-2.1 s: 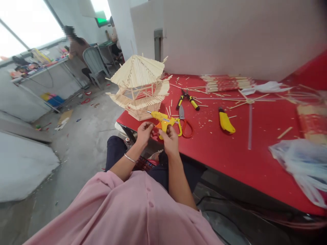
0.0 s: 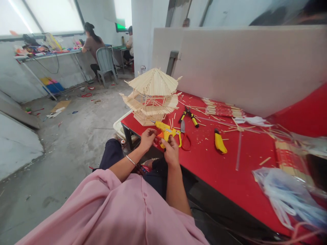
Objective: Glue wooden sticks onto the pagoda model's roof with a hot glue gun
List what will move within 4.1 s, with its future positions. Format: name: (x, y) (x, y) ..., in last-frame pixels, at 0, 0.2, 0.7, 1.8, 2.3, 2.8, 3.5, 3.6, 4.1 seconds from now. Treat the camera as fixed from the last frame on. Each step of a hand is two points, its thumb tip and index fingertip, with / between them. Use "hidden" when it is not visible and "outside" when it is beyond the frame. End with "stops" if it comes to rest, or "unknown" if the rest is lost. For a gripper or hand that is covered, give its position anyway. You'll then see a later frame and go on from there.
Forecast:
yellow hot glue gun: (166, 131) (166, 130) (166, 130) (229, 131) (207, 96) (211, 89) (204, 73) (203, 67) (193, 61)
thin wooden stick: (157, 135) (158, 136) (157, 136) hidden hidden hidden (122, 108) (118, 101) (140, 81)
left hand: (158, 132)/(155, 132) (159, 132)/(156, 132) (159, 132)/(156, 132) (139, 121)/(140, 123) unknown
right hand: (162, 139)/(164, 137) (162, 139)/(164, 136) (162, 139)/(163, 136) (196, 140)/(204, 143) (193, 109)/(198, 103) (194, 102)/(199, 102) (194, 86)/(198, 96) (185, 82)/(198, 92) (175, 79)/(198, 68)

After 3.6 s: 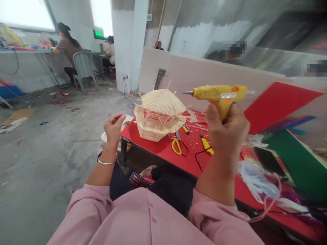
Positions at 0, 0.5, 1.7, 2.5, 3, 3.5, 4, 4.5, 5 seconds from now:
yellow hot glue gun: (221, 97) (203, 87) (166, 91) (165, 86) (161, 89) stops
thin wooden stick: (126, 116) (153, 98) (143, 104) stops
left hand: (125, 116)/(124, 116) (147, 101)/(147, 100) (138, 105)/(140, 106) (140, 105)/(142, 106) (139, 105)/(141, 106) (140, 105)/(141, 107) stops
right hand: (207, 107)/(213, 114) (187, 100)/(205, 93) (171, 100)/(176, 92) (174, 96)/(175, 90) (167, 98)/(170, 93) (168, 98)/(169, 93) (169, 97)/(169, 93) (170, 97)/(171, 92) (167, 96)/(166, 91)

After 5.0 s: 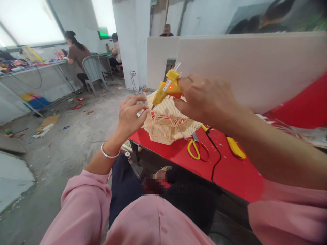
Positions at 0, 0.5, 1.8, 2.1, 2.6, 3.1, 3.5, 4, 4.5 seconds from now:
yellow hot glue gun: (168, 87) (167, 87) (168, 87) (175, 84) (211, 135) (236, 172) (237, 174) (241, 177) (241, 177)
left hand: (146, 109)/(148, 111) (148, 111)/(149, 108) (147, 109)/(147, 109) (146, 107)/(145, 108) (125, 120)/(129, 119) (141, 141)/(144, 141) (138, 139)/(141, 138) (144, 129)/(146, 126) (147, 131)/(150, 129)
right hand: (175, 97)/(174, 89) (176, 97)/(176, 87) (177, 97)/(177, 86) (180, 96)/(187, 85) unknown

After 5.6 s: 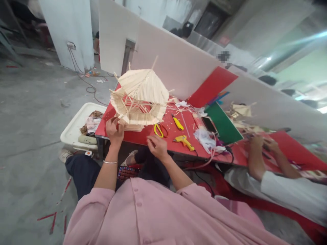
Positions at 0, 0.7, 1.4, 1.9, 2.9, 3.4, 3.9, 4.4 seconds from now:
yellow hot glue gun: (184, 141) (190, 139) (176, 138) (183, 146) (177, 145) (158, 136) (170, 128) (172, 102)
right hand: (148, 140)/(149, 135) (188, 144)/(187, 145) (175, 150)/(176, 144) (178, 155)/(179, 154) (176, 150)/(177, 145) (160, 146)/(160, 140) (174, 141)/(171, 136) (171, 116)/(174, 104)

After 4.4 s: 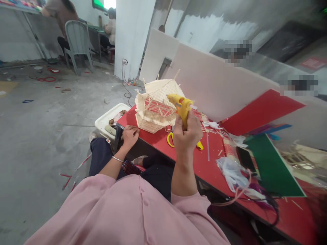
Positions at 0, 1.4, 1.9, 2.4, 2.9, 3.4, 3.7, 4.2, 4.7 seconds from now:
yellow hot glue gun: (181, 105) (208, 114) (203, 123) (201, 123) (201, 124) (186, 117) (192, 124) (193, 128) (194, 133)
right hand: (178, 117)/(184, 108) (204, 123)/(205, 120) (202, 130)/(201, 127) (199, 130)/(198, 128) (198, 131)/(195, 130) (186, 123)/(186, 121) (192, 131)/(193, 129) (193, 134)/(194, 132) (193, 138)/(194, 136)

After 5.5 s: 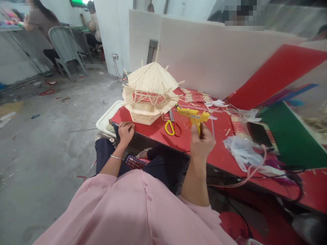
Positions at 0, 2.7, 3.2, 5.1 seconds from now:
yellow hot glue gun: (195, 117) (154, 113) (181, 123) (202, 120)
wooden stick pagoda model: (150, 93) (157, 94) (159, 95) (152, 96)
scissors with yellow and red handles: (172, 126) (172, 126) (172, 126) (180, 123)
left hand: (133, 125)/(135, 126) (143, 117)/(141, 121) (149, 120)/(148, 124) (185, 133)/(187, 129)
right hand: (192, 124)/(195, 122) (159, 121)/(158, 112) (179, 129)/(184, 124) (196, 117)/(193, 121)

